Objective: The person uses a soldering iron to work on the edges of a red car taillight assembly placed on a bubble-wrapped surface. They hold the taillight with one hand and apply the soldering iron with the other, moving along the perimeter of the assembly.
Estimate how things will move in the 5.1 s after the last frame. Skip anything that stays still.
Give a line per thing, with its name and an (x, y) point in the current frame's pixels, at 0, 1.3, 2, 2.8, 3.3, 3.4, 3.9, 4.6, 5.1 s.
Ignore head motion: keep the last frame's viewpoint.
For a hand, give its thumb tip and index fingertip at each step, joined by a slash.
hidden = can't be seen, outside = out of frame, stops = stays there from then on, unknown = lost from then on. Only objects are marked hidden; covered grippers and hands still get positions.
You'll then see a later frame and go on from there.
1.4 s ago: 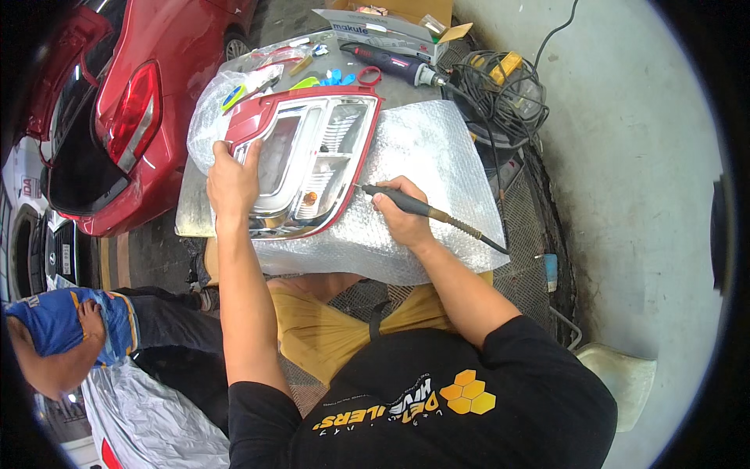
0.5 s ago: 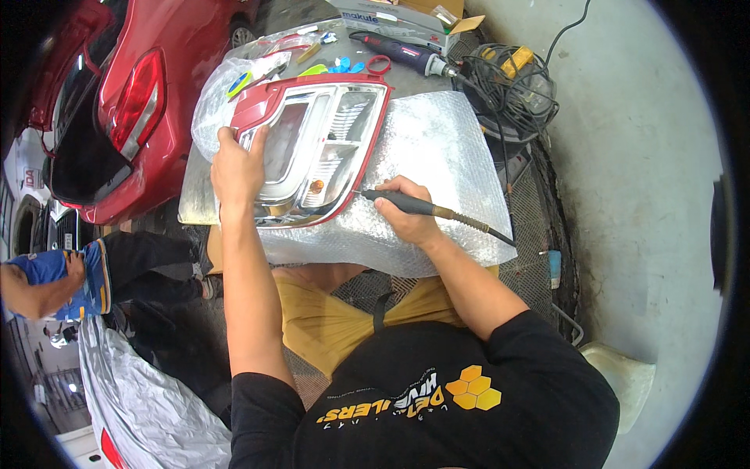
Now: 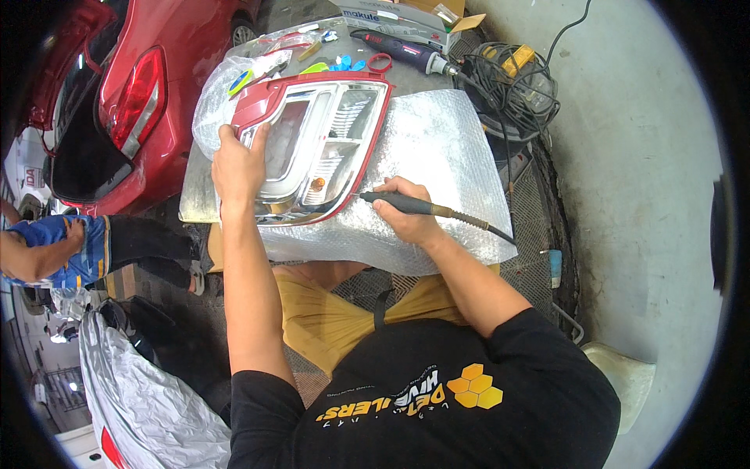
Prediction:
black corded soldering iron: (410, 204) (417, 192) (416, 196) (409, 207) (412, 202) (409, 208) (416, 195) (464, 136) (462, 146)
left hand: (265, 126)/(234, 133) (264, 127)/(233, 133) (264, 127)/(233, 134) (264, 127)/(233, 134) (264, 128)/(233, 133) (264, 127)/(232, 134) (264, 127)/(233, 133) (257, 128)/(233, 129) (257, 126)/(232, 114)
right hand: (377, 202)/(379, 195) (383, 186)/(384, 181) (382, 193)/(382, 188) (376, 204)/(378, 197) (379, 198)/(381, 193) (379, 202)/(379, 195) (381, 189)/(383, 184) (434, 120)/(430, 119) (435, 129)/(432, 125)

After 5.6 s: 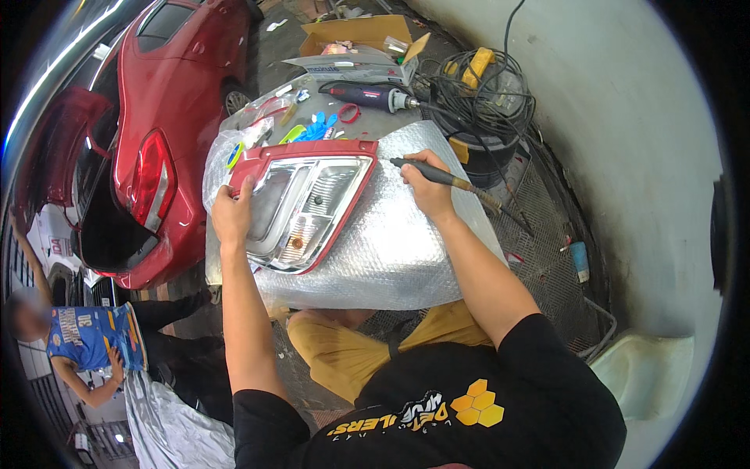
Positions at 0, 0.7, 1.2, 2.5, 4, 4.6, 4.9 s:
black corded soldering iron: (434, 174) (426, 176) (427, 175) (426, 175) (422, 178) stops
right hand: (404, 168)/(404, 164) (398, 170)/(399, 166) (398, 170)/(399, 168) (397, 170)/(398, 167) (392, 176)/(394, 174) stops

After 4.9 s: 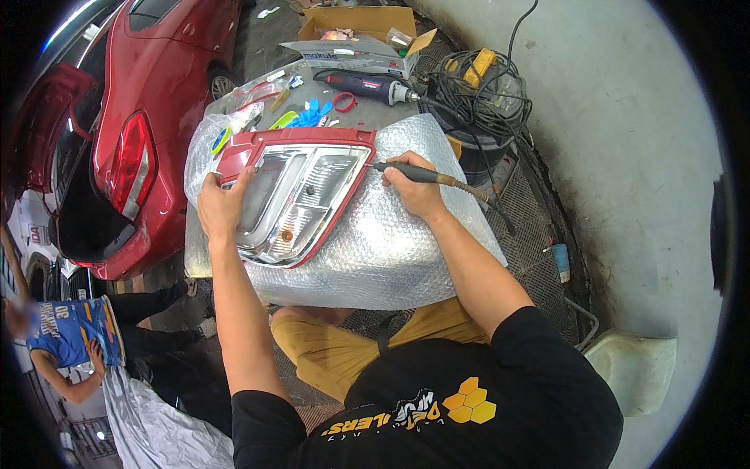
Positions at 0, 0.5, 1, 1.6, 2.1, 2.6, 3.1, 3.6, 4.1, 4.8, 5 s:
right hand: (386, 171)/(387, 171) (392, 163)/(392, 162) (389, 168)/(390, 166) (390, 169)/(390, 168) (385, 177)/(385, 175) (387, 173)/(387, 171) (393, 161)/(394, 161) stops

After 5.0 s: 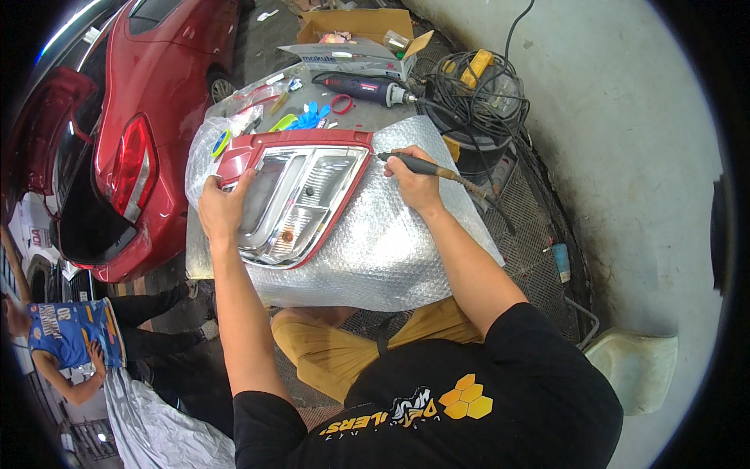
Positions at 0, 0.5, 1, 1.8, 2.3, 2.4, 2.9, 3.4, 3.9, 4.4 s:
black corded soldering iron: (420, 165) (421, 165) (420, 166) (417, 168) (416, 172) (416, 172) (413, 177) (411, 180) (409, 182) (406, 186)
right hand: (391, 159)/(391, 159) (392, 157)/(392, 156) (392, 160)/(392, 160) (389, 163)/(390, 165) (387, 168)/(388, 169) (386, 169)/(388, 170) (384, 175)/(385, 174) (381, 182)/(382, 179) (378, 187)/(379, 183) (376, 192)/(378, 187)

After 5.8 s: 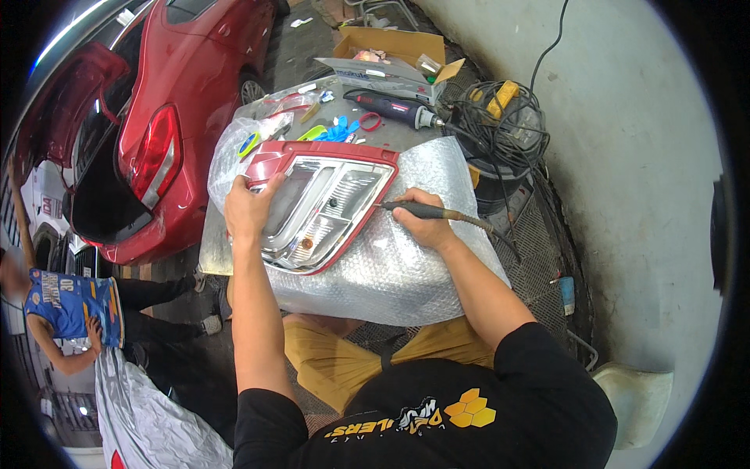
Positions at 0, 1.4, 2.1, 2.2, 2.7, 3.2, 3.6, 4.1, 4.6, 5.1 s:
black corded soldering iron: (424, 211) (436, 195) (437, 194) (438, 192) (437, 193) (436, 194) (432, 198) stops
right hand: (396, 210)/(399, 206) (410, 186)/(411, 185) (411, 184)/(412, 183) (411, 183)/(412, 183) (409, 185)/(410, 185) (409, 188)/(409, 187) (405, 195)/(406, 195) (404, 199)/(406, 198) (403, 200)/(404, 199) (400, 205)/(400, 202)

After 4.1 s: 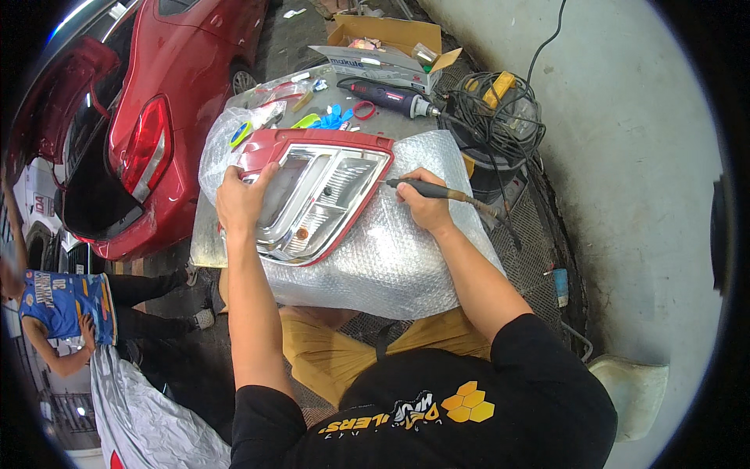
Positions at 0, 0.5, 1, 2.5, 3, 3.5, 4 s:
right hand: (400, 187)/(401, 187) (399, 188)/(400, 188) (395, 193)/(395, 191) (403, 177)/(403, 176) (406, 172)/(406, 172) (409, 169)/(408, 170) (409, 167)/(408, 168)

